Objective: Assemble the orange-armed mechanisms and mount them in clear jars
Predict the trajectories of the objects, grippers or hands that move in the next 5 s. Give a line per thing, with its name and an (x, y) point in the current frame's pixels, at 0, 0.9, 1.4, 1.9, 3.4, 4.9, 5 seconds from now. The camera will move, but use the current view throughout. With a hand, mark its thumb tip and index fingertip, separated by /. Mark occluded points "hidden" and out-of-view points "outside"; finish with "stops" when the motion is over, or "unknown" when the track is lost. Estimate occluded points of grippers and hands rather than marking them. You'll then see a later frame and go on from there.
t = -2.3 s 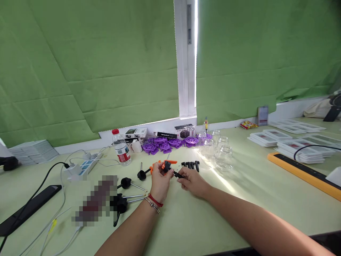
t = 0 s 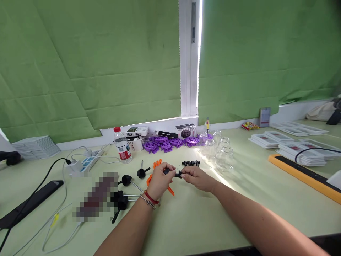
black mechanism with orange arm and black lever: (168, 172) (172, 177) (172, 175) (171, 173) (172, 174) (171, 170) (173, 165)
left hand: (177, 171)/(174, 171) (177, 175)/(174, 175) (176, 175)/(175, 175) (177, 174)/(176, 175) (182, 173)/(176, 163) (170, 162)/(171, 166) (178, 168)/(173, 163)
right hand: (181, 175)/(188, 180) (181, 176)/(185, 182) (181, 177)/(188, 182) (182, 177)/(183, 182) (180, 178)/(176, 170) (178, 174)/(183, 179) (179, 170)/(183, 175)

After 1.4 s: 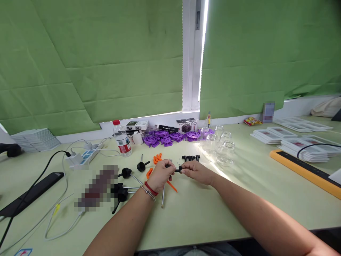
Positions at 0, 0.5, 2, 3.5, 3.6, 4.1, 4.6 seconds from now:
black mechanism with orange arm and black lever: (172, 169) (171, 168) (171, 168) (171, 164) (173, 159) (174, 161) (177, 164)
left hand: (176, 169)/(174, 169) (177, 168)/(175, 169) (182, 167)/(177, 157) (171, 156)/(171, 160) (179, 162)/(173, 157) (191, 182)/(176, 158) (196, 190)/(180, 165)
right hand: (181, 171)/(188, 176) (182, 171)/(183, 176) (180, 173)/(176, 164) (178, 168)/(183, 174) (179, 164)/(183, 170) (178, 167)/(176, 163) (177, 170)/(181, 158)

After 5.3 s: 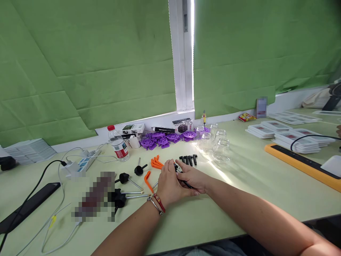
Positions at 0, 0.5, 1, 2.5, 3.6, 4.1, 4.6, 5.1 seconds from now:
black mechanism with orange arm and black lever: (176, 168) (175, 168) (166, 167) (171, 181) stops
left hand: (197, 194)/(174, 161) (195, 191)/(178, 164) (175, 169)/(171, 161) (170, 161)/(178, 173) (171, 162)/(176, 176) stops
right hand: (173, 173)/(177, 161) (172, 172)/(174, 161) (181, 158)/(178, 154) (174, 171)/(174, 174) (172, 175)/(173, 177) stops

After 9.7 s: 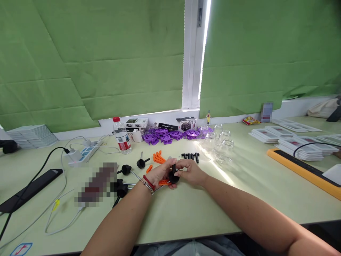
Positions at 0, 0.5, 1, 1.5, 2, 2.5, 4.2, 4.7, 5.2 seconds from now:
black mechanism with orange arm and black lever: (174, 176) (173, 177) (173, 176) (173, 176) (170, 156) (175, 145) (179, 146) stops
left hand: (175, 158)/(182, 170) (173, 156)/(180, 169) (173, 156)/(180, 169) (172, 156)/(178, 169) (184, 173)/(172, 151) (171, 158)/(161, 143) (198, 184)/(204, 183) (187, 175)/(196, 174) (159, 154)/(159, 147)
right hand: (174, 174)/(176, 175) (177, 172)/(176, 168) (177, 174)/(177, 168) (177, 172)/(180, 168) (181, 162)/(176, 178) (185, 154)/(186, 160) unknown

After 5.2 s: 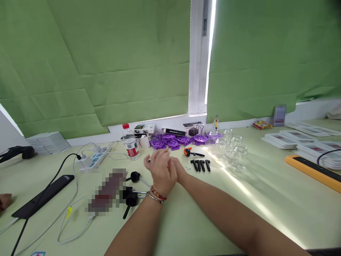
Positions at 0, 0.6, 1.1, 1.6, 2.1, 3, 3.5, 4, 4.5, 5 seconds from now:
black round housing with metal rod: (148, 164) (147, 156) (153, 157) (169, 165) (177, 172) (186, 180) (170, 164) stops
bent orange plastic arm: (159, 180) (159, 180) (169, 174) (205, 155) (198, 165) (195, 177) (177, 158) (172, 159) stops
left hand: (170, 161)/(170, 153) (154, 149)/(148, 153) (163, 153)/(155, 154) (178, 170)/(177, 162) (187, 179)/(186, 168) (192, 172)/(195, 175) (171, 156)/(174, 158) (168, 157)/(170, 160) stops
right hand: (163, 163)/(159, 166) (161, 184)/(164, 179) (177, 179)/(177, 183) (207, 162)/(208, 168) (203, 169)/(204, 175) (201, 181)/(201, 182) (199, 177)/(195, 175) (180, 178)/(179, 178) (182, 177)/(181, 178) (182, 178)/(182, 179)

